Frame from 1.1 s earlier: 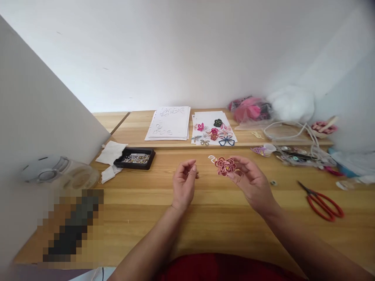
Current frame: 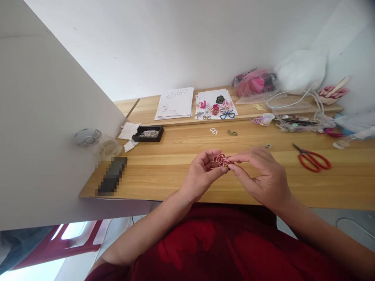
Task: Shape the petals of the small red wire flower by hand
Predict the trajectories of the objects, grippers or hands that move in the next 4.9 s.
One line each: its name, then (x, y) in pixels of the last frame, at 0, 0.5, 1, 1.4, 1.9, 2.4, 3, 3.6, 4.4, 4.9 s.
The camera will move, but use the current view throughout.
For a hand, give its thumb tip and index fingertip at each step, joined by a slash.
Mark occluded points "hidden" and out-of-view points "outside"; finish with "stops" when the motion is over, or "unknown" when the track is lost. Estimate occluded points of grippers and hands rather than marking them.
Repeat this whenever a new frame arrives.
small red and gold wire flower: (221, 162) (221, 172) (220, 175) (221, 177) (220, 178) (220, 180) (218, 182) (216, 182) stops
left hand: (230, 169)/(221, 153) (232, 182)/(223, 163) (222, 177)/(220, 165) (223, 180)/(221, 166) (222, 183)/(220, 166) (225, 188)/(219, 167) (226, 190)/(221, 172) (221, 189)/(213, 167) (222, 191)/(215, 174) (221, 191)/(214, 174)
right hand: (235, 163)/(231, 161) (232, 168)/(231, 170) (235, 175)/(231, 173) (235, 180)/(230, 179) (232, 183)/(230, 180) (232, 188)/(228, 187) (227, 188)/(224, 187) (227, 189)/(224, 185) (227, 185)/(226, 184) (227, 187)/(220, 183)

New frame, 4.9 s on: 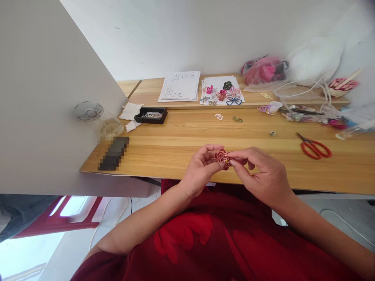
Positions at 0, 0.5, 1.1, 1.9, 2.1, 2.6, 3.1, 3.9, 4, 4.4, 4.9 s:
small red and gold wire flower: (223, 158) (223, 158) (223, 157) (225, 157) (225, 157) (228, 158) (226, 161) (227, 164) (227, 165) (228, 170) (227, 170)
left hand: (229, 163)/(223, 149) (229, 163)/(223, 149) (227, 162)/(222, 148) (229, 163)/(224, 147) (230, 163)/(225, 147) (226, 155)/(225, 148) (223, 153)/(215, 152) (229, 162)/(224, 155) (233, 169)/(225, 157) (237, 181)/(229, 155) (235, 180)/(228, 154)
right hand: (235, 161)/(229, 156) (235, 160)/(228, 157) (234, 161)/(230, 158) (237, 163)/(234, 159) (234, 164)/(234, 159) (236, 164)/(235, 158) (232, 166)/(233, 161) (238, 162)/(238, 159) (238, 161)/(237, 159) (232, 163)/(230, 165) (234, 164)/(232, 165)

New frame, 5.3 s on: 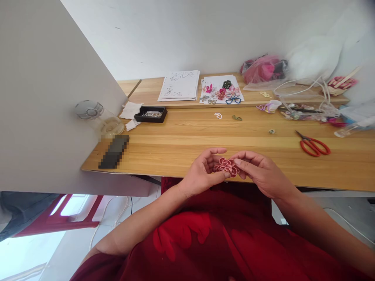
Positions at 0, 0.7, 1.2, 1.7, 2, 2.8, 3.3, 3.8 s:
small red and gold wire flower: (226, 167) (229, 165) (228, 163) (230, 158) (229, 158) (225, 159) stops
left hand: (232, 175)/(226, 152) (224, 161)/(223, 154) (218, 153)/(220, 155) (225, 162)/(222, 154) (225, 162)/(221, 155) (224, 163)/(219, 156) stops
right hand: (233, 160)/(231, 162) (235, 158)/(233, 160) (233, 157)/(232, 158) (235, 153)/(233, 153) (234, 155)/(232, 155) (231, 160)/(230, 158) (231, 163)/(228, 151) (232, 165)/(229, 152)

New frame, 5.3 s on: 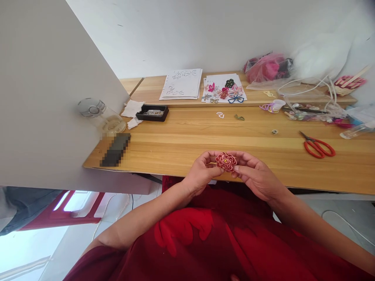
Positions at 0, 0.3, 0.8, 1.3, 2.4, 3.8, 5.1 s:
small red and gold wire flower: (226, 162) (226, 162) (226, 163) (227, 165) (227, 165) (228, 167) (227, 169)
right hand: (232, 167)/(229, 155) (230, 167)/(228, 156) (230, 169)/(229, 157) (235, 162)/(231, 161) (235, 163)/(232, 162) (234, 163)/(232, 164) (230, 164)/(229, 166)

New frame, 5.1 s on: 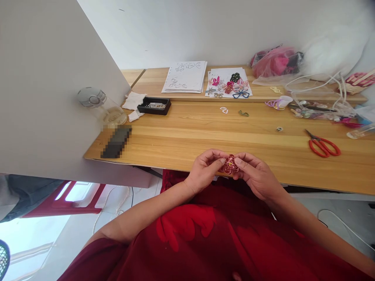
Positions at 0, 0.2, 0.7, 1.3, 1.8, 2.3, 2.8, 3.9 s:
small red and gold wire flower: (230, 165) (231, 165) (229, 163) (229, 165) (227, 163) (231, 151) (234, 133) (221, 112)
left hand: (228, 159)/(229, 158) (228, 160)/(230, 160) (232, 168)/(230, 157) (232, 171)/(231, 160) (231, 170)/(231, 149) (226, 143)/(229, 140) (236, 126)/(232, 126) (220, 108)/(219, 110)
right hand: (234, 160)/(233, 162) (234, 159)/(233, 162) (233, 165)/(233, 160) (234, 163)/(231, 161) (229, 158)/(231, 163) (242, 143)/(233, 145) (239, 132)/(235, 129) (221, 115)/(221, 110)

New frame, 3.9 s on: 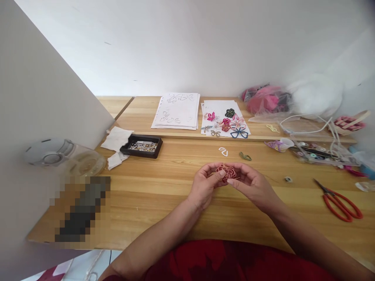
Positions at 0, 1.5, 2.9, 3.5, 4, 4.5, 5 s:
small red and gold wire flower: (226, 173) (225, 171) (225, 171) (226, 168) (226, 108) (219, 110) (218, 111)
left hand: (226, 172)/(222, 166) (227, 174)/(222, 166) (228, 175)/(222, 166) (230, 176)/(221, 161) (230, 183)/(228, 171) (227, 185)/(227, 171) (227, 183)/(226, 171)
right hand: (228, 179)/(225, 166) (234, 175)/(233, 174) (235, 175)/(235, 169) (230, 167)/(226, 165) (227, 108)/(226, 107) (216, 107)/(220, 107) (219, 108)/(218, 108)

